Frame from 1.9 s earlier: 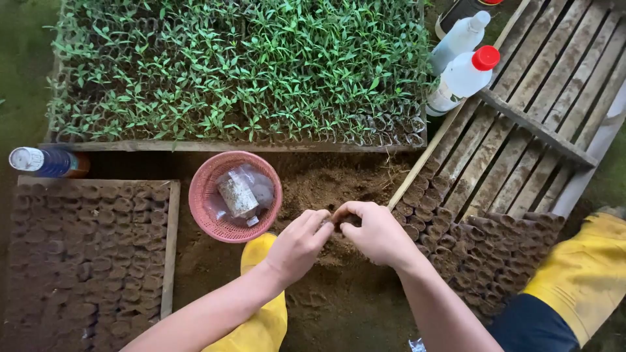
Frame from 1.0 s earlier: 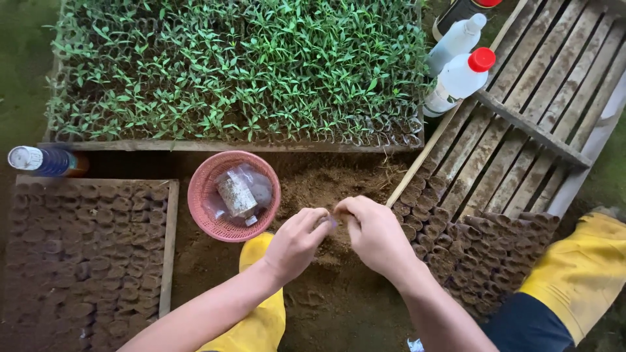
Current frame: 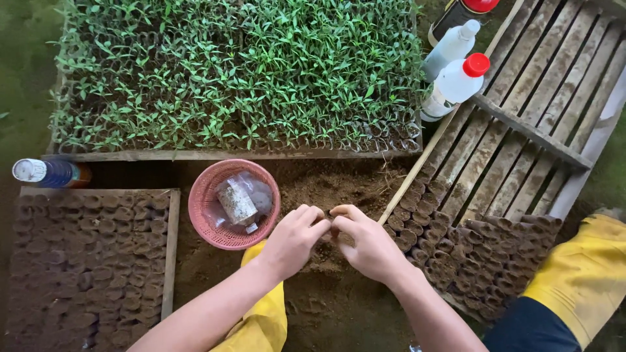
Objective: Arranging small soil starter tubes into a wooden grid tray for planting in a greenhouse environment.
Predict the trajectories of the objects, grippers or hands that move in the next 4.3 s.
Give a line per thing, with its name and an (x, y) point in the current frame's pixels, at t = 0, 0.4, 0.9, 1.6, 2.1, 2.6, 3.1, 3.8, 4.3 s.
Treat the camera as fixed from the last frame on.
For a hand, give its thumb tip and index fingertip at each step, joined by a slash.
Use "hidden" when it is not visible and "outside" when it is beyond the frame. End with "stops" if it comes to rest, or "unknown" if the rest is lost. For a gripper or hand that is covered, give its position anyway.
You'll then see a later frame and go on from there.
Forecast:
small clear plastic soil starter tube: (329, 225) (327, 221) (316, 220) (320, 216) (315, 219) (316, 221) (324, 216) stops
left hand: (327, 227)/(322, 232) (324, 219)/(329, 219) (289, 196)/(322, 208) (317, 215)/(326, 205) (317, 228)/(321, 206) (324, 223)/(320, 208) (330, 222)/(328, 207) (334, 223)/(332, 209) (328, 225)/(329, 208)
right hand: (337, 241)/(335, 238) (333, 239)/(331, 229) (330, 232)/(328, 227) (334, 221)/(328, 214) (328, 218)/(332, 207) (325, 233)/(328, 234) (342, 234)/(335, 227) (333, 225)/(319, 215) (337, 218)/(330, 211)

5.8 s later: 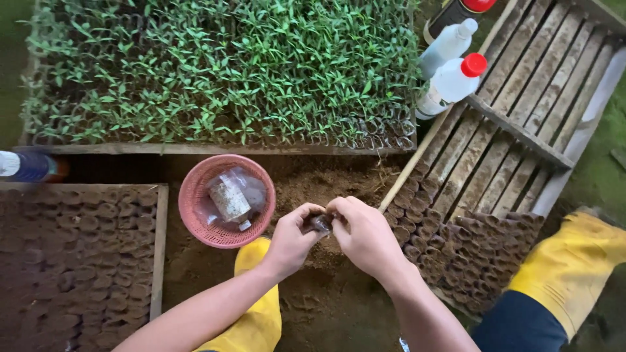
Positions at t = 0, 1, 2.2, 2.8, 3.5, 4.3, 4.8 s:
small clear plastic soil starter tube: (320, 224) (321, 226) (308, 225) (313, 224) (316, 228) (320, 230) (317, 237)
left hand: (328, 230)/(328, 212) (323, 229)/(329, 213) (328, 228)/(324, 223) (329, 225)/(324, 220) (325, 230)/(328, 218) (327, 237)/(330, 229) (326, 242)/(326, 235)
right hand: (334, 222)/(329, 215) (332, 222)/(329, 208) (323, 250)/(313, 241) (339, 234)/(327, 224) (320, 225)/(327, 221) (315, 237)/(331, 228) (323, 232)/(331, 233)

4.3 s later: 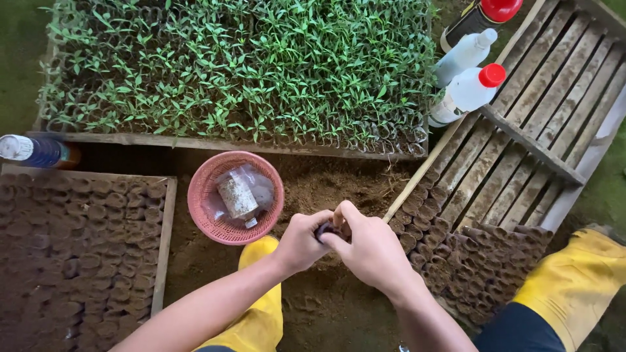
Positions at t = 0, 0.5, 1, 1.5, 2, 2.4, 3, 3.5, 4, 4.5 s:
small clear plastic soil starter tube: (328, 232) (324, 238) (326, 242) (327, 242) (319, 233) (314, 231) (315, 230) (322, 236) stops
left hand: (334, 239)/(338, 231) (332, 244)/(334, 237) (340, 252)/(338, 245) (340, 250)/(335, 243) (341, 238)/(337, 227) (331, 233)/(334, 225) (332, 231)/(331, 229) (336, 244)/(339, 235) (339, 246)/(341, 236) (334, 243)/(338, 234)
right hand: (323, 238)/(339, 230) (331, 234)/(339, 235) (326, 244)/(342, 238) (332, 235)/(343, 235) (333, 225)/(337, 231) (329, 237)/(326, 239) (346, 234)/(337, 231) (349, 243)/(326, 229) (343, 240)/(341, 241) (346, 240)/(339, 242)

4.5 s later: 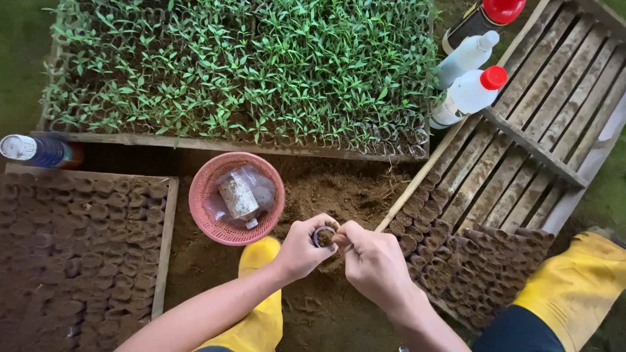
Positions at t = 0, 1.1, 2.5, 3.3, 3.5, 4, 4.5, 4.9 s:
small clear plastic soil starter tube: (324, 238) (310, 226) (323, 235) (327, 241) (327, 243) (325, 245) (332, 238) (331, 236)
left hand: (335, 244)/(340, 235) (332, 223)/(330, 210) (333, 243)/(340, 226) (339, 243)/(340, 230) (341, 249)/(344, 229) (340, 252)/(339, 240) (335, 241)/(346, 229) (333, 241)/(343, 227)
right hand: (347, 241)/(340, 243) (328, 238)/(320, 237) (326, 237)/(327, 220) (321, 248)/(327, 199) (328, 243)/(328, 200) (326, 247)/(317, 204) (330, 240)/(324, 199) (339, 233)/(337, 198)

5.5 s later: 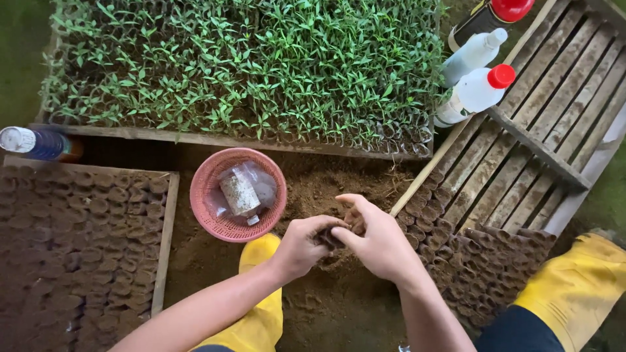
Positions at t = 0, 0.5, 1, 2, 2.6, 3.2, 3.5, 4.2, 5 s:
small clear plastic soil starter tube: (332, 237) (328, 227) (328, 225) (329, 226) (330, 230) (322, 224) (325, 225) (326, 223) (324, 228)
left hand: (335, 235)/(344, 225) (336, 235)/(341, 216) (340, 233)/(340, 216) (336, 234)/(339, 213) (332, 235)/(343, 221) (325, 232)/(335, 213) stops
right hand: (336, 233)/(337, 200) (332, 243)/(327, 245) (337, 237)/(330, 234) (344, 225)/(337, 211) (326, 229)/(328, 205) (329, 249)/(326, 229) (341, 253)/(326, 245) (347, 230)/(334, 218) (337, 225)/(330, 216)

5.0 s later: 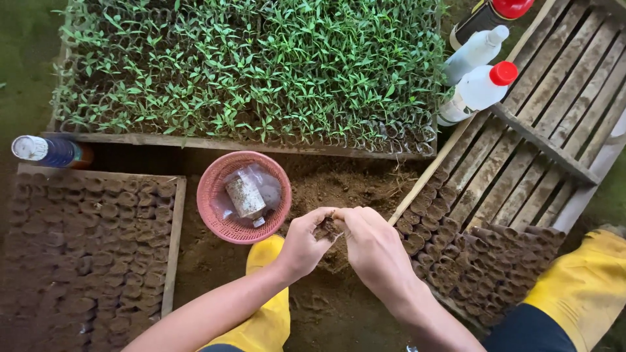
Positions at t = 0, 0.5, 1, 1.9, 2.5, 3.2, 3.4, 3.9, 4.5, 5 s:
left hand: (329, 237)/(340, 212) (333, 235)/(341, 213) (333, 233)/(340, 212) (342, 236)/(343, 212) (345, 232)/(345, 217) (340, 234)/(344, 215) (340, 232)/(343, 214) (336, 232)/(344, 217) (341, 237)/(346, 219) (339, 230)/(339, 212)
right hand: (342, 224)/(334, 215) (356, 230)/(331, 210) (338, 223)/(341, 183) (339, 225)/(339, 191) (337, 225)/(337, 193) (338, 227)/(334, 198) (336, 227)/(334, 197) (331, 223)/(330, 196) (330, 231)/(332, 201) (349, 221)/(345, 210)

